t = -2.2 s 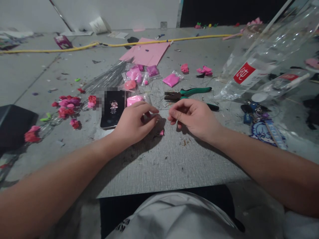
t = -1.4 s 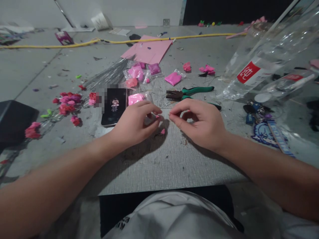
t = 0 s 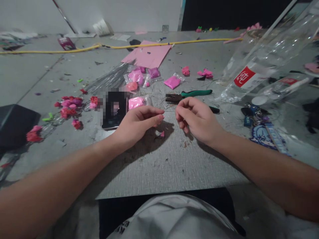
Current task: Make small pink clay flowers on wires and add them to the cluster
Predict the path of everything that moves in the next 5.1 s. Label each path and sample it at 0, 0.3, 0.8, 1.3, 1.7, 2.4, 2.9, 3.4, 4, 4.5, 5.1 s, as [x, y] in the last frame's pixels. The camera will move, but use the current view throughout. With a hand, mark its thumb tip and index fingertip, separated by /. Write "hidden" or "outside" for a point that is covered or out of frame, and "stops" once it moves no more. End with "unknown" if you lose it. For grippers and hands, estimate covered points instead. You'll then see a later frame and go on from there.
small piece of pink clay: hidden hidden hidden hidden hidden hidden [160, 117] [166, 137] [166, 137] [166, 137] hidden
left hand: [165, 118]/[164, 114] [167, 121]/[164, 119] [166, 122]/[164, 121] [163, 121]/[164, 119] [161, 119]/[162, 117] [156, 117]/[160, 118] [158, 115]/[159, 111] [163, 118]/[163, 119] [163, 120]/[162, 125] [167, 132]/[163, 136] [169, 140]/[171, 137]

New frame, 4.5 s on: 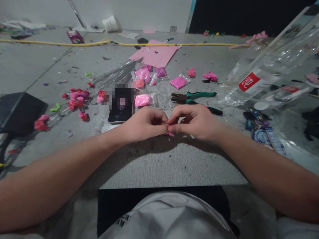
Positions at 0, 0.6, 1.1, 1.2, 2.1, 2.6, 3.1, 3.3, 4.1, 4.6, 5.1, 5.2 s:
small pink clay flower: hidden hidden [174, 129] [170, 124] [171, 113] [172, 108] [171, 109] [173, 109] [172, 110] [169, 105] [169, 108] [169, 109]
small piece of pink clay: [171, 134] hidden hidden hidden [164, 111] [167, 110] [163, 120] [164, 122] [166, 122] [166, 122] [166, 122] hidden
left hand: [172, 129]/[168, 133] [173, 138]/[174, 135] [177, 125]/[176, 129] [174, 119]/[173, 123] [168, 105]/[166, 110] [168, 106]/[167, 111] [166, 122]/[167, 124] [166, 119]/[167, 123] [171, 113]/[169, 110] [172, 110]/[168, 107] [172, 113]/[168, 109] [173, 114]/[167, 111]
right hand: [167, 130]/[170, 127] [177, 114]/[177, 114] [183, 96]/[179, 110] [185, 92]/[180, 108] [193, 92]/[178, 103] [194, 85]/[181, 100] [197, 86]/[183, 101] [197, 86]/[183, 101] [201, 85]/[179, 106] [199, 101]/[177, 109] [182, 112]/[175, 116] [179, 116]/[175, 119]

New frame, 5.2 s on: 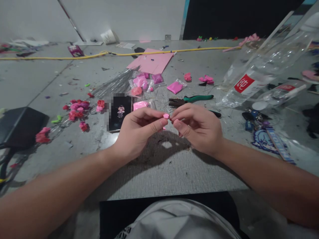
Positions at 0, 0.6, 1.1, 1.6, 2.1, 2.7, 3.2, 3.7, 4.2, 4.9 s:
small pink clay flower: [166, 116] [168, 124] [170, 124] [171, 133] [170, 131] [172, 132] [170, 126] [172, 126] [170, 125] [164, 134]
left hand: [170, 121]/[164, 118] [171, 130]/[165, 126] [169, 129]/[167, 128] [171, 135]/[172, 135] [170, 134]/[168, 132] [171, 131]/[174, 134] [170, 131]/[167, 129] [170, 130]/[170, 127] [171, 130]/[166, 128] [164, 134]/[166, 132]
right hand: [175, 123]/[172, 126] [171, 131]/[173, 129] [170, 131]/[174, 130] [171, 140]/[177, 140] [170, 139]/[178, 139] [170, 141]/[180, 140] [172, 132]/[178, 135] [174, 131]/[176, 128] [174, 129]/[175, 125] [165, 129]/[168, 130]

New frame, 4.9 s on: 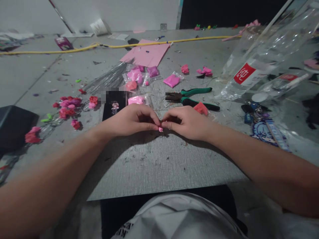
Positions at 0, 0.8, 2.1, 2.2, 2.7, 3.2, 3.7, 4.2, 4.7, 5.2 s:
small pink clay flower: [160, 129] [167, 141] stops
small piece of pink clay: hidden hidden [164, 117] [164, 118] hidden hidden hidden [161, 114] [162, 117] [157, 125]
left hand: [160, 129]/[162, 128] [159, 123]/[161, 122] [166, 118]/[163, 119] [167, 119]/[163, 120] [163, 121]/[163, 122] [162, 117]/[160, 116] [160, 121]/[162, 121] [163, 117]/[161, 115] stops
right hand: [161, 125]/[165, 126] [167, 123]/[167, 124] [166, 119]/[165, 121] [166, 120]/[166, 123] [167, 109]/[169, 114] [166, 110]/[165, 113] [165, 112]/[166, 114] [166, 116]/[161, 116] [166, 117]/[163, 118] [172, 114]/[175, 116]

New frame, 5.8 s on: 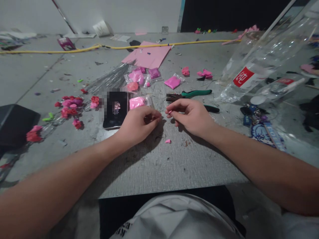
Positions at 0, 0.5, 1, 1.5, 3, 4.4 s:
left hand: [160, 118]/[161, 119] [164, 124]/[159, 124] [161, 122]/[163, 124] [163, 117]/[161, 119] [165, 127]/[163, 127] [169, 143]/[169, 141]
right hand: [170, 114]/[167, 112] [165, 115]/[168, 113] [163, 112]/[170, 116] [162, 124]/[171, 119] [164, 125]/[162, 125] [183, 91]/[176, 108]

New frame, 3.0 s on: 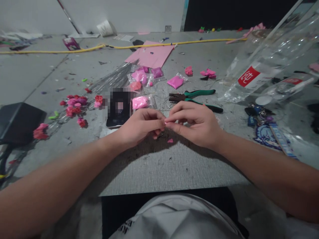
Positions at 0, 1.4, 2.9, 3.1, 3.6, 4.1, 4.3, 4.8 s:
small pink clay flower: [170, 141] [171, 143] [169, 130] [169, 131] [171, 138] [172, 136] [171, 134] [175, 148]
left hand: [168, 126]/[166, 127] [171, 143]/[171, 141] [175, 140]/[169, 133] [175, 141]/[168, 135] [173, 145]/[176, 141] [173, 142]/[178, 141] [173, 143]/[178, 140] [175, 155]/[178, 154]
right hand: [167, 125]/[165, 125] [186, 90]/[179, 108] [172, 137]/[170, 144] [170, 137]/[173, 145] [171, 147]/[176, 150] [171, 147]/[180, 149] [169, 145]/[181, 148] [193, 99]/[184, 121]

